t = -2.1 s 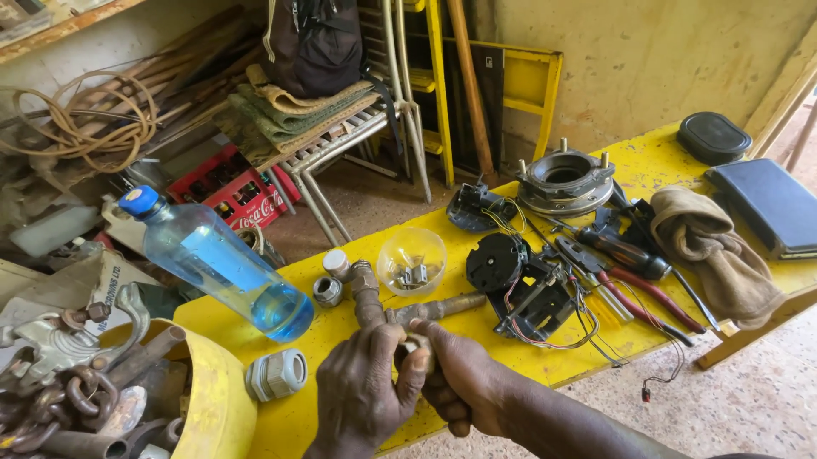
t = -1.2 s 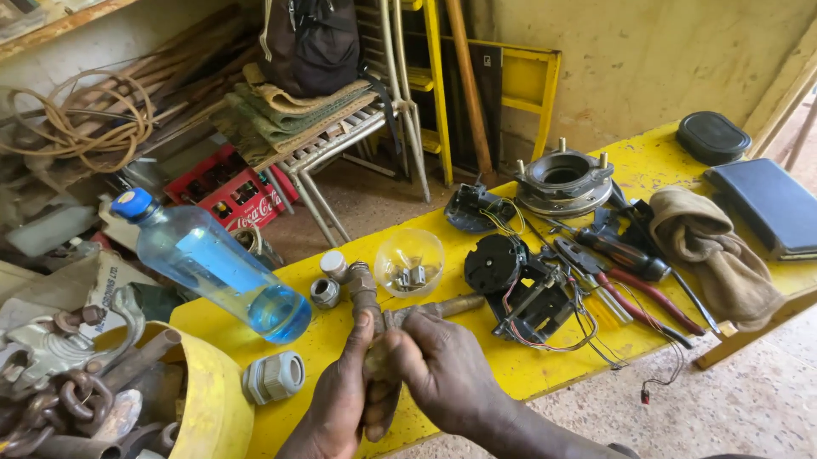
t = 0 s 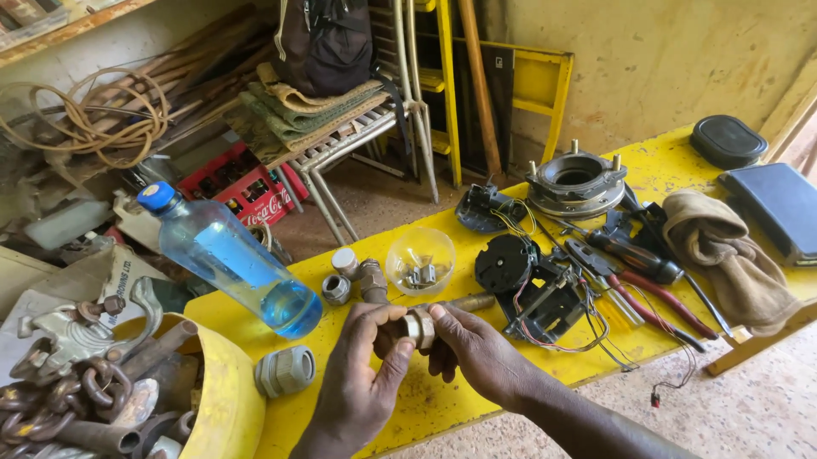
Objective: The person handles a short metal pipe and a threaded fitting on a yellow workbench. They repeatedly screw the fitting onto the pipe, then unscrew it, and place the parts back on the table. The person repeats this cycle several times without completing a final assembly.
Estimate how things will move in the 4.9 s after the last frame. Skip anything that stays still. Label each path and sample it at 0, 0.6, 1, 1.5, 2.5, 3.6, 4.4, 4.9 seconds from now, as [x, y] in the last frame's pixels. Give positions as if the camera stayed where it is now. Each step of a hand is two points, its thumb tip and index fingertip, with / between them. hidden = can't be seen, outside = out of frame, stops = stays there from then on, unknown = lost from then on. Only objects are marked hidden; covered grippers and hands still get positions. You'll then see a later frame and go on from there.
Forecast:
brass hex union nut: [412, 328] [414, 328] [399, 343] [409, 339] [408, 338] [377, 333] [369, 336] [368, 339]
brass threaded ring fitting: [425, 328] [426, 325] [410, 344] [410, 324] [423, 336] hidden [433, 352] [414, 347]
left hand: [404, 342]/[404, 313] [412, 345]/[409, 316] [388, 320]/[381, 349] [426, 351]/[413, 309] [421, 363]/[408, 315] [349, 323]/[404, 323] [359, 323]/[380, 317] [359, 322]/[377, 316]
right hand: [434, 307]/[426, 346] [436, 310]/[420, 336] [425, 339]/[401, 323] [419, 337]/[402, 321] [427, 307]/[419, 352] [422, 354]/[414, 350] [434, 370]/[425, 334] [422, 357]/[401, 329]

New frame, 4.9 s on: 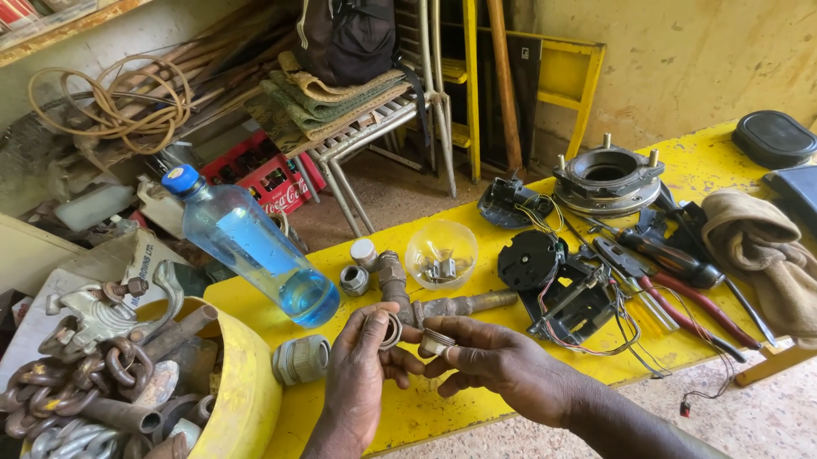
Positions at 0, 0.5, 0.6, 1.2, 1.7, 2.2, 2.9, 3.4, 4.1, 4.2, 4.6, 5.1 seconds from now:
brass hex union nut: [388, 331] [393, 330] [395, 329] [417, 333] [417, 331] [412, 322] [407, 360] [406, 349] [412, 344] [410, 346] [411, 342] [399, 336]
short brass pipe sleeve: hidden [395, 326] [398, 325] [414, 328] [428, 331] hidden hidden hidden hidden hidden hidden [409, 334]
left hand: [380, 314]/[397, 308] [376, 316]/[400, 294] [381, 316]/[400, 292] [412, 325]/[412, 324] [406, 323]/[418, 326] [409, 327]/[423, 333] [416, 377]/[417, 329] [415, 354]/[408, 343] [408, 335]/[410, 331] [409, 336]/[410, 322] [406, 338]/[406, 313] [385, 334]/[391, 312]
right hand: [444, 353]/[421, 322] [444, 332]/[448, 343] [443, 340]/[439, 345] [413, 358]/[407, 309] [419, 358]/[424, 307] [403, 365]/[425, 319] [444, 367]/[438, 348] [430, 374]/[422, 337] [407, 363]/[414, 331] [408, 366]/[413, 333] [402, 366]/[408, 324] [401, 355]/[399, 313]

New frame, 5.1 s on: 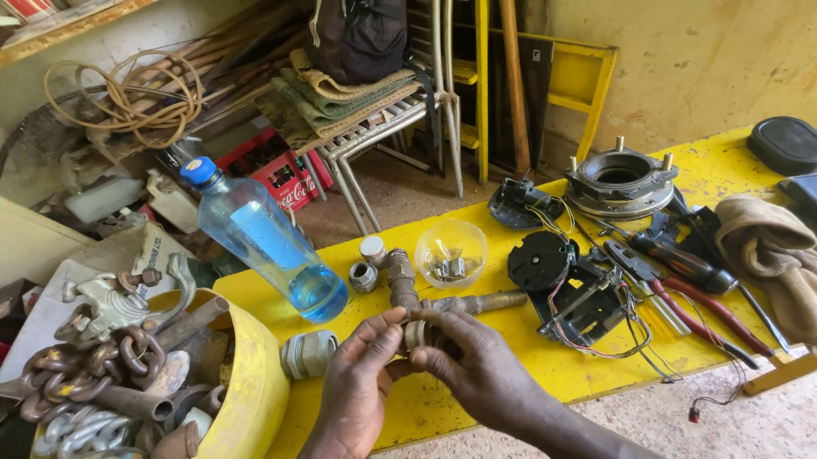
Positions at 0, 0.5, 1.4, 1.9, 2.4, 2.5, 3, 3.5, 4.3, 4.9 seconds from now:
brass hex union nut: [410, 335] [414, 325] [391, 321] [385, 313] [380, 300] [382, 298] [376, 290] [380, 287] [375, 277] [375, 277]
brass threaded ring fitting: hidden hidden [439, 350] [460, 333] [488, 282] [493, 272] hidden hidden hidden hidden
short brass pipe sleeve: [420, 334] [437, 327] [439, 341] [439, 349] stops
left hand: [396, 333]/[402, 311] [406, 342]/[411, 304] [380, 340]/[386, 289] [372, 336]/[382, 284] [369, 319]/[380, 275] [370, 318]/[381, 272] [365, 298]/[385, 263] [363, 285]/[394, 273] [379, 283]/[377, 260] [377, 283]/[379, 259]
right hand: [413, 355]/[410, 313] [442, 345]/[417, 305] [442, 368]/[437, 331] [463, 361]/[452, 320] [471, 321]/[454, 265] [490, 293]/[481, 237] [469, 253]/[459, 252] [458, 273]/[445, 258] [469, 265]/[460, 258] [455, 272]/[457, 259]

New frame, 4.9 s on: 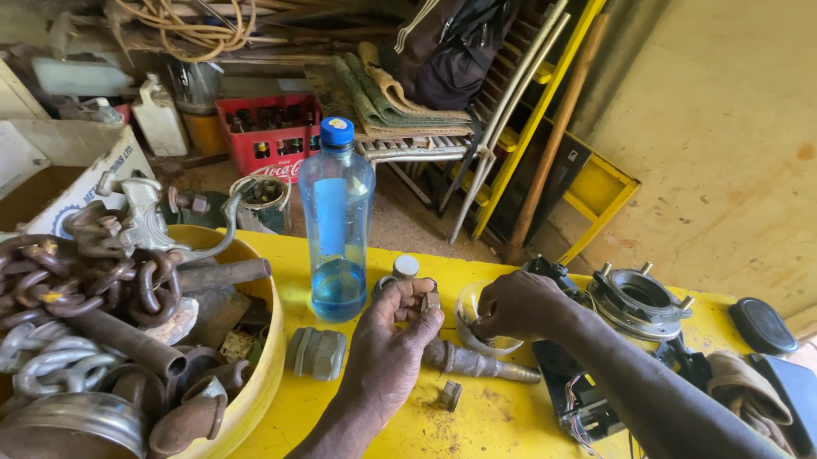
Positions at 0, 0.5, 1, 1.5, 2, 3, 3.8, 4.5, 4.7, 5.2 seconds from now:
brass hex union nut: [430, 303] [435, 302] [436, 304] [431, 302] [457, 340] [461, 350] [469, 349] stops
brass threaded ring fitting: hidden hidden hidden [502, 298] [487, 341] [482, 361] [487, 359] [500, 360] stops
left hand: [437, 312]/[434, 286] [438, 313]/[437, 287] [438, 314]/[436, 289] [439, 311]/[441, 285] [453, 324]/[464, 318] [465, 353]/[467, 330] [474, 357]/[478, 329] stops
right hand: [480, 324]/[482, 311] [485, 320]/[485, 304] [480, 323]/[481, 309] [510, 297]/[502, 282] [491, 360]/[492, 324] [497, 339]/[488, 386] [500, 356]/[502, 378] [505, 364]/[508, 374] [511, 348]/[506, 390] [503, 357]/[504, 381]

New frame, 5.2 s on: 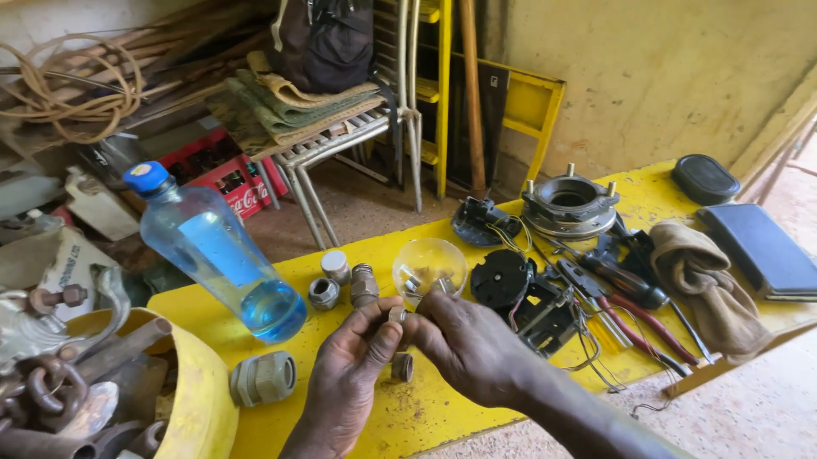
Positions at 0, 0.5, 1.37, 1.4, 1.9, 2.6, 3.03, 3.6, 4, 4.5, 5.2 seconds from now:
brass hex union nut: [396, 319] [407, 326] [407, 333] [408, 333] [394, 339] [404, 333] [391, 357] [405, 339] [391, 354] [407, 335] [406, 337]
brass threaded ring fitting: [417, 329] [420, 330] [419, 341] [420, 341] [408, 343] [417, 348] [404, 362] [418, 342] [402, 359] [419, 342] [417, 341]
left hand: [398, 328]/[406, 300] [403, 336]/[411, 304] [405, 348]/[411, 313] [405, 347]/[412, 312] [385, 331]/[408, 319] [402, 350]/[410, 315] [384, 326]/[405, 346] [402, 355]/[410, 320] [385, 322]/[376, 298] [405, 355]/[413, 320] [402, 344]/[417, 325]
right hand: [411, 320]/[431, 340] [422, 297]/[437, 361] [422, 310]/[439, 378] [424, 308]/[436, 377] [406, 347]/[416, 343] [423, 316]/[418, 370] [409, 383]/[411, 349] [432, 314]/[423, 380] [412, 378]/[407, 342] [421, 333]/[428, 367] [423, 354]/[422, 364]

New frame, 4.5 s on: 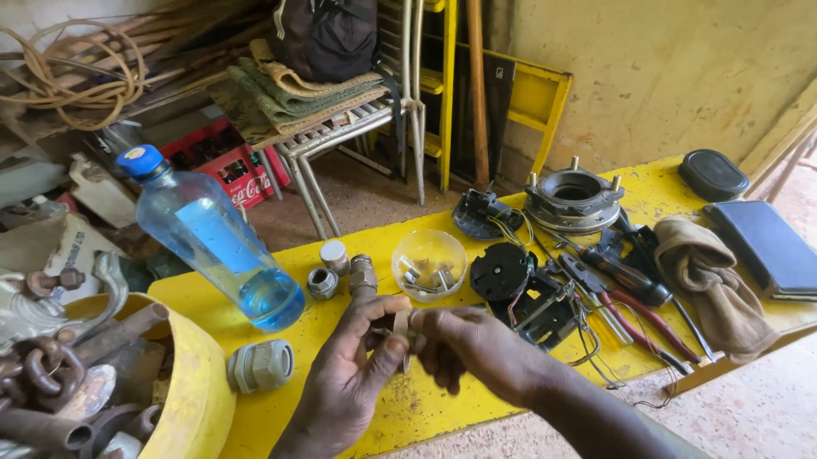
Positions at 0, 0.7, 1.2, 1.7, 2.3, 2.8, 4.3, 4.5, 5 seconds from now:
brass hex union nut: [401, 324] [400, 326] [396, 329] [396, 332] [391, 325] [386, 326] [389, 321] stops
brass threaded ring fitting: [414, 331] [411, 331] [406, 336] [407, 336] [404, 329] [400, 328] [403, 326] [402, 323] [409, 311]
left hand: [398, 343]/[407, 309] [395, 333]/[412, 314] [390, 330]/[410, 318] [391, 328]/[413, 318] [386, 324]/[405, 312] [380, 320]/[397, 304] [384, 320]/[399, 303] [376, 315]/[395, 300] [364, 308]/[391, 297]
right hand: [416, 322]/[422, 356] [417, 344]/[416, 354] [412, 314]/[411, 376] [406, 354]/[420, 347] [402, 338]/[410, 335] [408, 351]/[410, 327] [412, 346]/[406, 322] [406, 345]/[411, 314] [434, 326]/[423, 308]

